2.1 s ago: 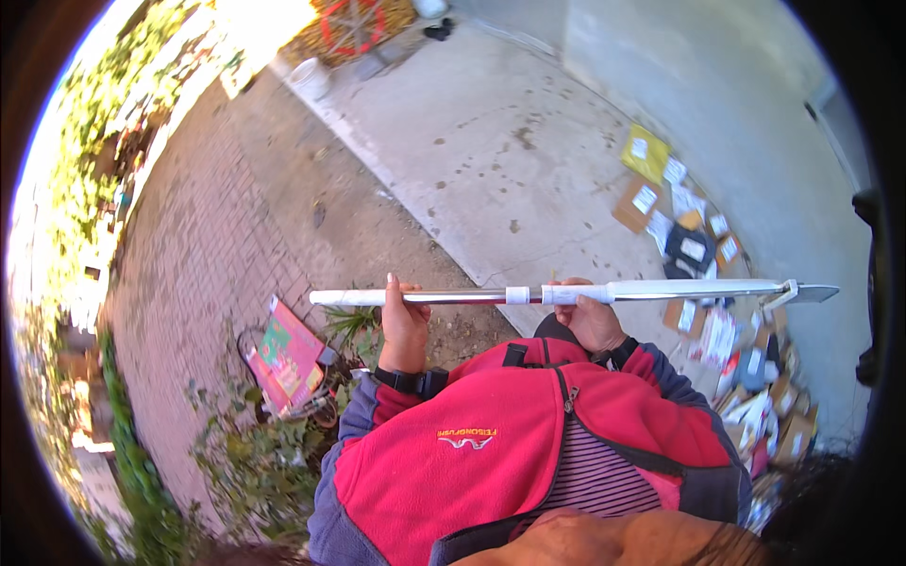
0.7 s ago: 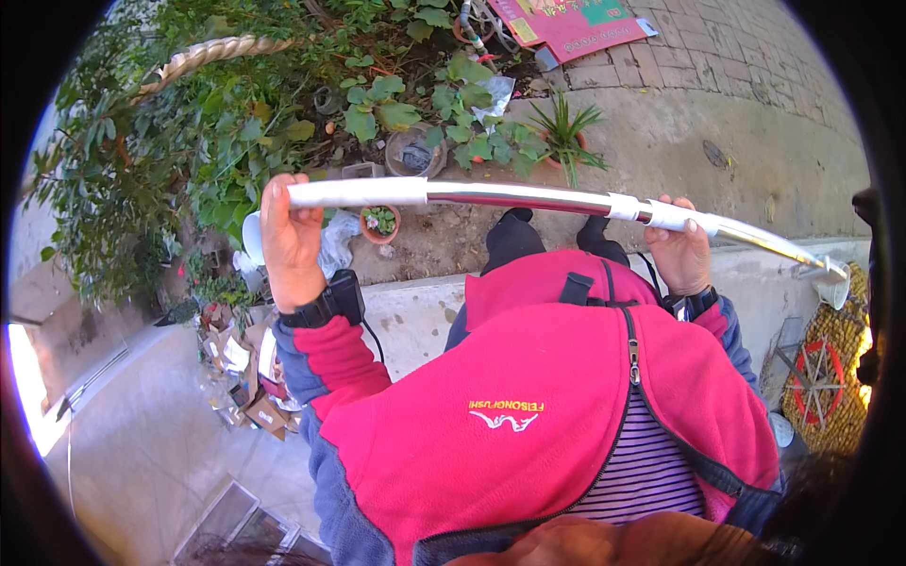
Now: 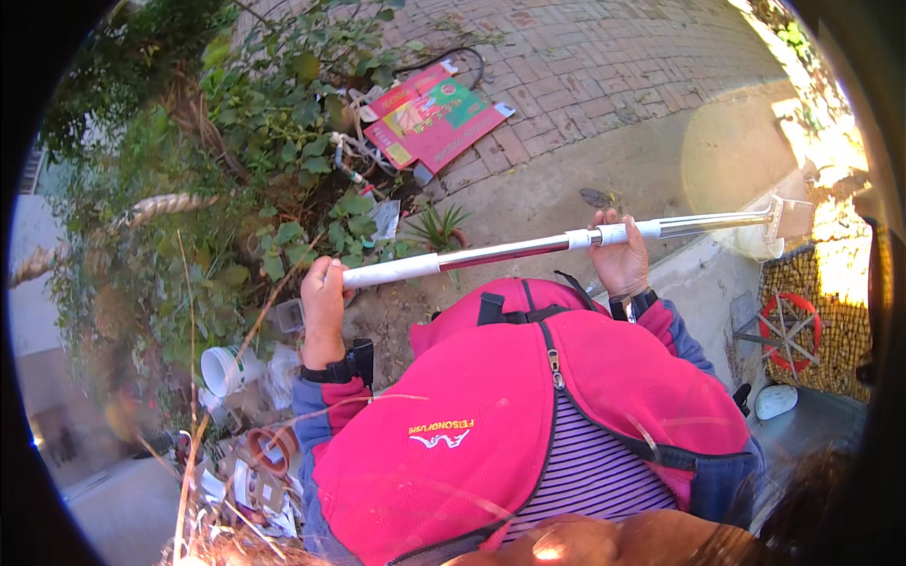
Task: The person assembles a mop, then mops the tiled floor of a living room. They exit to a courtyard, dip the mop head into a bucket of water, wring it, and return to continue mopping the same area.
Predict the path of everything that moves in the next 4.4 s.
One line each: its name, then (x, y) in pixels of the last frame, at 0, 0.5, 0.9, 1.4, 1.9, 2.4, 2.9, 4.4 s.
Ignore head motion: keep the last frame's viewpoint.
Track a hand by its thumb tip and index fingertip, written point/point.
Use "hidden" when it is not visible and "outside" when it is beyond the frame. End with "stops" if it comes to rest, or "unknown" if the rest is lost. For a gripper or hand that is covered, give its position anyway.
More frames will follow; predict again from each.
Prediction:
white and silver flat mop: (612, 233) (627, 217) (658, 145) (680, 69) (658, 13) (650, 7) outside outside
left hand: (335, 262)/(345, 271) (409, 190)/(411, 201) (500, 109)/(500, 119) (595, 15)/(589, 21) outside outside unknown
right hand: (632, 220)/(628, 219) (648, 204)/(649, 215) (665, 155)/(668, 159) (675, 85)/(680, 91) (653, 36)/(658, 40) (648, 1)/(650, 2) outside outside

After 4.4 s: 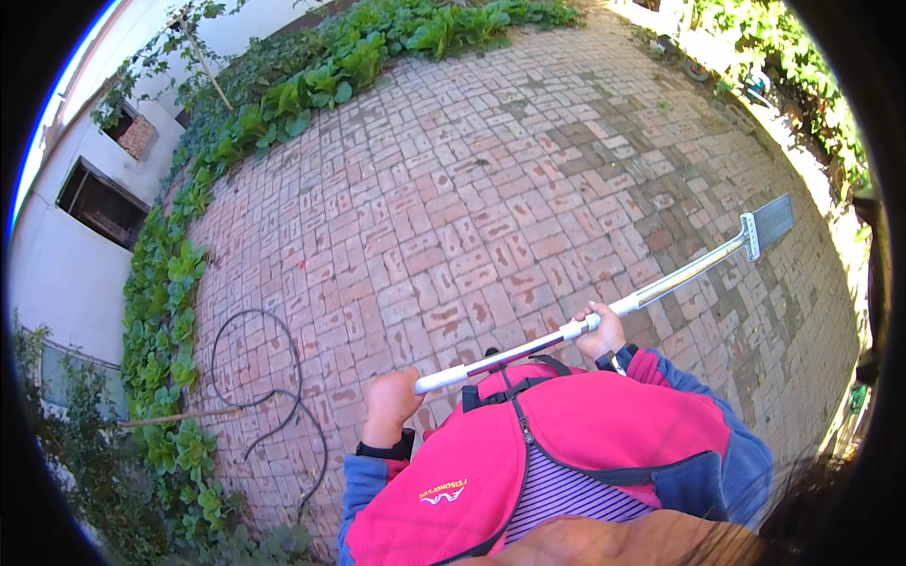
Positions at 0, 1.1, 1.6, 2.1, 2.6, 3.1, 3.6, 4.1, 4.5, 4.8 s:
white and silver flat mop: (602, 317) (446, 78) (430, 51) (411, 26) (407, 14) (408, 4) (400, 1) (394, 4) stops
left hand: (422, 387)/(411, 383) (351, 114)/(350, 111) (353, 72)/(353, 70) (350, 45)/(349, 43) (358, 29)/(358, 27) (364, 14)/(364, 13) (362, 12)/(361, 11) (355, 10)/(355, 10) stops
right hand: (591, 302)/(592, 307) (452, 88)/(454, 89) (440, 64)/(441, 65) (416, 36)/(418, 37) (418, 23)/(418, 23) (415, 12)/(415, 13) (407, 7)/(407, 8) (398, 10)/(398, 10) stops

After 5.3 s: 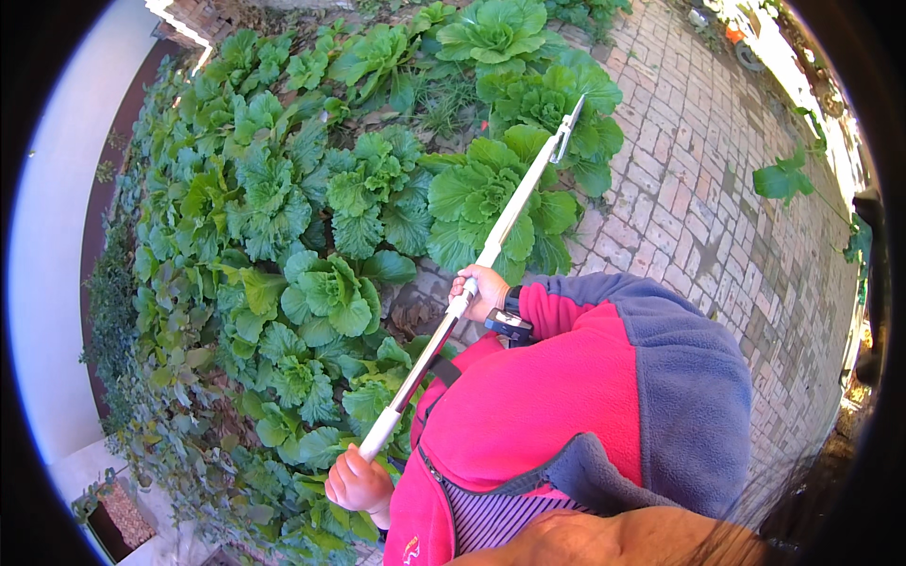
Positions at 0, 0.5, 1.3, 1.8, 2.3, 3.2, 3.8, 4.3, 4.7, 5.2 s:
white and silver flat mop: (473, 283) (447, 294) (395, 340) (398, 379) (477, 442) (571, 550) (590, 562) outside outside outside
left hand: (349, 447)/(352, 454) (381, 477)/(375, 478) (455, 513)/(446, 521) (510, 505)/(505, 514) (590, 521)/(590, 527) (688, 510)/(692, 515) (689, 538)/(690, 542) (692, 561)/(693, 564) (710, 565)/outside (755, 541)/(756, 543)
right hand: (459, 272)/(463, 277) (432, 288)/(435, 290) (380, 344)/(384, 345) (390, 387)/(394, 385) (465, 424)/(468, 421) (566, 543)/(567, 541) (592, 557)/(593, 556) outside outside (707, 559)/(706, 558)

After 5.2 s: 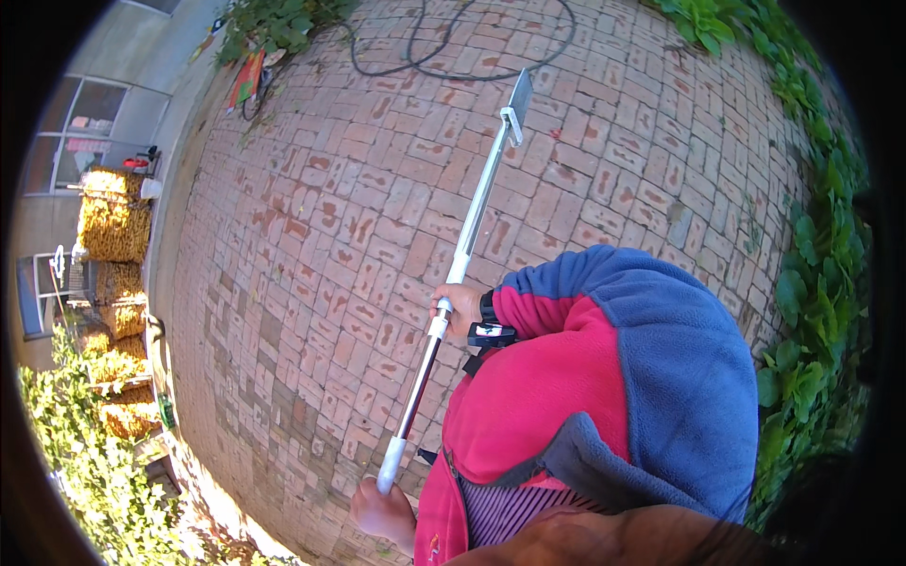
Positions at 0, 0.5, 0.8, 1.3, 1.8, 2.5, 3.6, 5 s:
white and silver flat mop: (449, 297) (305, 237) (243, 194) (175, 177) (161, 148) (147, 137) (134, 118) (138, 71)
left hand: (385, 485)/(377, 485) (213, 377)/(214, 382) (155, 318)/(156, 322) (129, 252)/(133, 258) (102, 231)/(107, 230) (90, 220)/(94, 219) (108, 149)/(109, 150) (125, 114)/(126, 114)
right hand: (433, 296)/(435, 297) (310, 243)/(312, 244) (254, 203)/(254, 204) (182, 186)/(182, 187) (179, 150)/(180, 151) (169, 134)/(170, 135) (142, 119)/(141, 120) (139, 69)/(137, 72)

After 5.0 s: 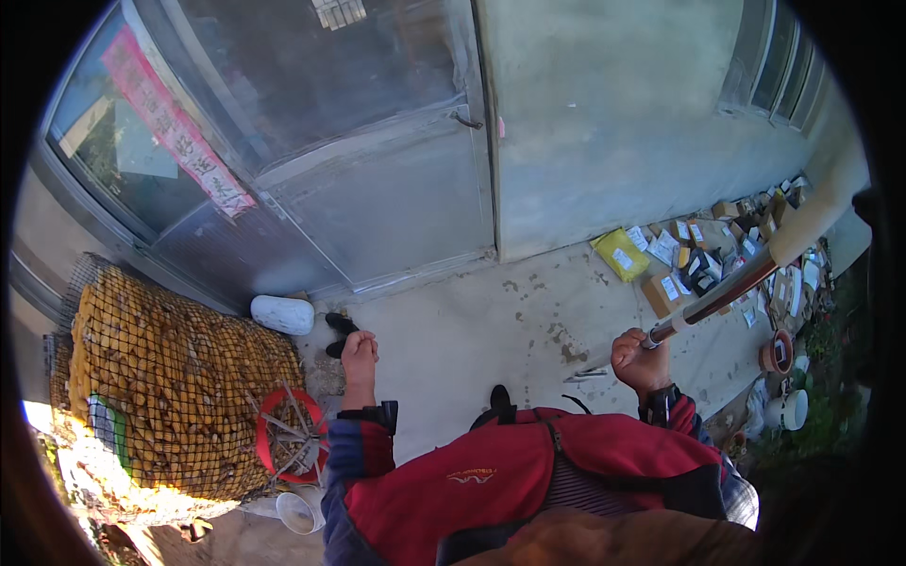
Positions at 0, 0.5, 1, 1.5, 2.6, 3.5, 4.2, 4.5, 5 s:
white and silver flat mop: (648, 342) (624, 234) (617, 186) (545, 149) (370, 91) (351, 64) (376, 48) (394, 39) (426, 30)
gray metal door with glass panel: (347, 141) (347, 141) (397, 91) (316, 252) (252, 268) hidden hidden hidden hidden
left hand: (367, 338)/(372, 337) (481, 177)/(476, 164) (470, 150)/(470, 139) (445, 321)/(439, 316) (333, 213)/(329, 215) (326, 154)/(326, 157) (330, 95)/(329, 97) (361, 61)/(363, 61) (392, 32)/(395, 32)
right hand: (657, 322)/(645, 336) (623, 224)/(613, 235) (610, 182)/(603, 188) (536, 146)/(534, 154) (368, 90)/(368, 93) (350, 63)/(349, 66) (377, 47)/(372, 49) (395, 38)/(392, 40) (428, 30)/(424, 30)

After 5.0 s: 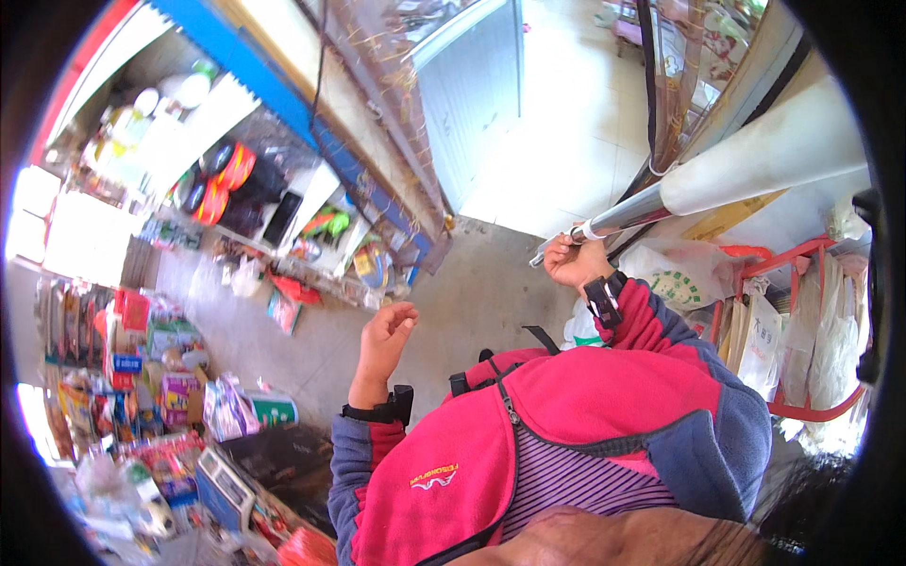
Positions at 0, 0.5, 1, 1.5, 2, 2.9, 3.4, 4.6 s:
white and silver flat mop: (580, 233) (539, 115) (600, 54) outside outside outside outside outside
left hand: (410, 319)/(409, 303) (519, 55)/(515, 45) outside outside outside outside outside outside
right hand: (574, 225)/(573, 238) (549, 143)/(543, 149) (615, 90)/(605, 90) (638, 97)/(634, 96) (633, 52)/(626, 52) outside outside outside

